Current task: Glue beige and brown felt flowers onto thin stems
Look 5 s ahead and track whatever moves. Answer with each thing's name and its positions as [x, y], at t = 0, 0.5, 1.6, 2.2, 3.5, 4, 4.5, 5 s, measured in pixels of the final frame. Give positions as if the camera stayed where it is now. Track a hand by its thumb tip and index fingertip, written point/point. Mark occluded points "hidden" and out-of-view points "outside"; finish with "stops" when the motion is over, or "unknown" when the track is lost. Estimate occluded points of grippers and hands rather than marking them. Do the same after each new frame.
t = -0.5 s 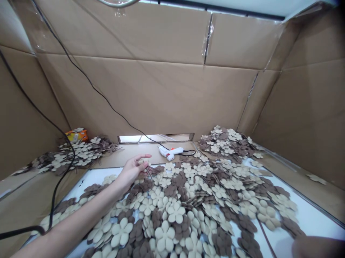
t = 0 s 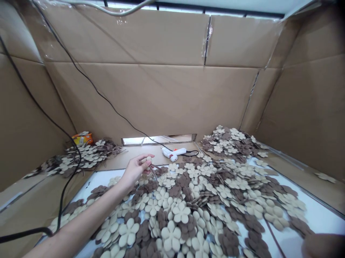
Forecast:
felt flower with stem: [149, 164] [148, 164] [116, 154] hidden hidden hidden hidden hidden
left hand: [157, 160]/[154, 158] [152, 159]/[151, 159] [119, 151]/[118, 152] [72, 147]/[64, 145] [88, 152]/[90, 147] [91, 151]/[95, 150] [96, 148]/[102, 147] [158, 166]/[161, 153]

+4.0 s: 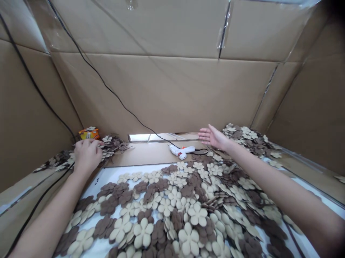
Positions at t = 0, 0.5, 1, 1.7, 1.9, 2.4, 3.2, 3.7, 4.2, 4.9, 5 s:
left hand: [99, 147]/[103, 145] [105, 143]/[109, 143] [173, 165]/[174, 151] [172, 166]/[170, 168] [168, 158]/[168, 162] [158, 144]/[160, 146] [167, 168]/[163, 172] [161, 152]/[157, 165] [161, 158]/[156, 161] [162, 159]/[161, 156] [162, 163]/[160, 163]
right hand: [208, 125]/[201, 131] [206, 131]/[208, 136] [187, 138]/[182, 146] [180, 148]/[175, 155] [183, 149]/[179, 156] [188, 152]/[182, 159] [189, 153]/[183, 164] [202, 141]/[195, 152] [208, 137]/[200, 149] [216, 130]/[209, 142] [214, 132]/[207, 141]

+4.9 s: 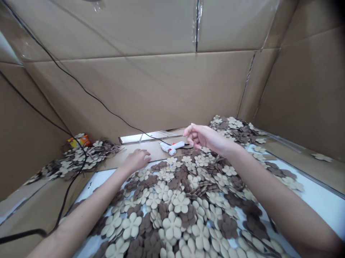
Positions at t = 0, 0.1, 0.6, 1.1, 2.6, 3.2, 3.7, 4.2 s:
white hot glue gun: [171, 148] [171, 148] [171, 148] [170, 147] [185, 155] stops
left hand: [151, 158]/[151, 155] [151, 161]/[151, 162] [155, 173]/[158, 173] [172, 165]/[172, 161] [166, 157]/[169, 162] stops
right hand: [190, 125]/[185, 137] [189, 127]/[185, 136] [186, 155]/[185, 157] [183, 148]/[175, 144] [188, 158]/[185, 155] [187, 159]/[186, 154] [188, 158]/[190, 157] [188, 158]/[192, 157]

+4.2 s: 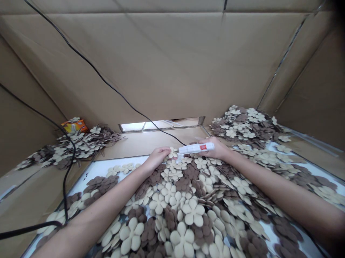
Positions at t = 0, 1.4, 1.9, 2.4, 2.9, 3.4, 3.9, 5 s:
white hot glue gun: [196, 148] [194, 143] [180, 140] stops
beige felt flower: [173, 153] [168, 147] [158, 144] [169, 166] [182, 186] [185, 192] [182, 175] [178, 175]
thin brown stem: hidden hidden hidden hidden hidden hidden [192, 185] [181, 176]
left hand: [173, 150]/[176, 156] [167, 146]/[166, 148] [158, 142]/[157, 143] [167, 163]/[166, 163] [183, 186]/[178, 176] [183, 191]/[178, 183] [177, 177]/[182, 169] [181, 181]/[185, 193]
right hand: [198, 153]/[202, 152] [199, 144]/[197, 141] [186, 134]/[182, 133] [204, 147]/[198, 147] [214, 167]/[209, 166] [214, 168]/[211, 169] [201, 173]/[192, 171] [187, 168]/[179, 160]

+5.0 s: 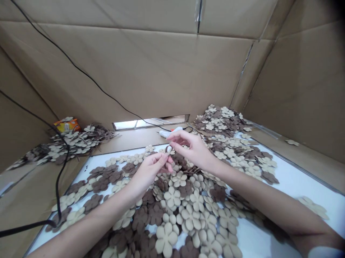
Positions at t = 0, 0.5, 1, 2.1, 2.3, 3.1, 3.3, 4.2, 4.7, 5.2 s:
thin brown stem: [169, 150] [173, 153] [173, 154] [169, 151] [170, 153] [167, 156] [167, 156] [167, 157] stops
left hand: [170, 154]/[172, 163] [174, 157]/[176, 168] [165, 149]/[170, 155] [171, 156]/[170, 162] [170, 156]/[170, 163] [166, 151]/[173, 154] [171, 155]/[174, 157] [168, 152]/[175, 155] [170, 153]/[175, 157] [169, 156]/[171, 161]
right hand: [172, 144]/[167, 140] [174, 150]/[169, 152] [174, 149]/[177, 151] [171, 145]/[171, 148] [170, 149]/[171, 150] [173, 148]/[172, 152] [168, 153]/[166, 157] [171, 150]/[172, 152] [168, 153]/[170, 156] [167, 153]/[168, 155]

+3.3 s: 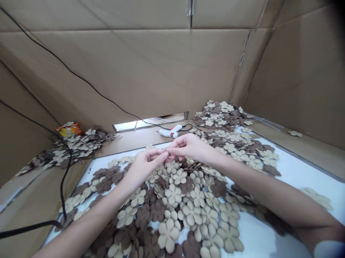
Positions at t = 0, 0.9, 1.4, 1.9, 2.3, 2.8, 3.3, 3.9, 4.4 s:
thin brown stem: [165, 155] [165, 156] [166, 157] [166, 158] [165, 156] [163, 155] [162, 154] [160, 153] [159, 152]
beige felt flower: hidden hidden hidden hidden hidden [172, 168] [171, 168] [166, 150] [162, 146]
left hand: [169, 153]/[172, 156] [166, 150]/[173, 154] [168, 152]/[173, 156] [167, 155]/[169, 159] [165, 155]/[168, 160] [164, 154]/[164, 160] [166, 163]/[164, 170] [162, 153]/[160, 159] [159, 154]/[159, 159]
right hand: [165, 152]/[165, 155] [168, 148]/[170, 151] [166, 152]/[169, 154] [164, 152]/[167, 154] [165, 151]/[166, 155] [168, 147]/[169, 151] [174, 165]/[172, 164] [168, 147]/[173, 148] [164, 148]/[171, 144]

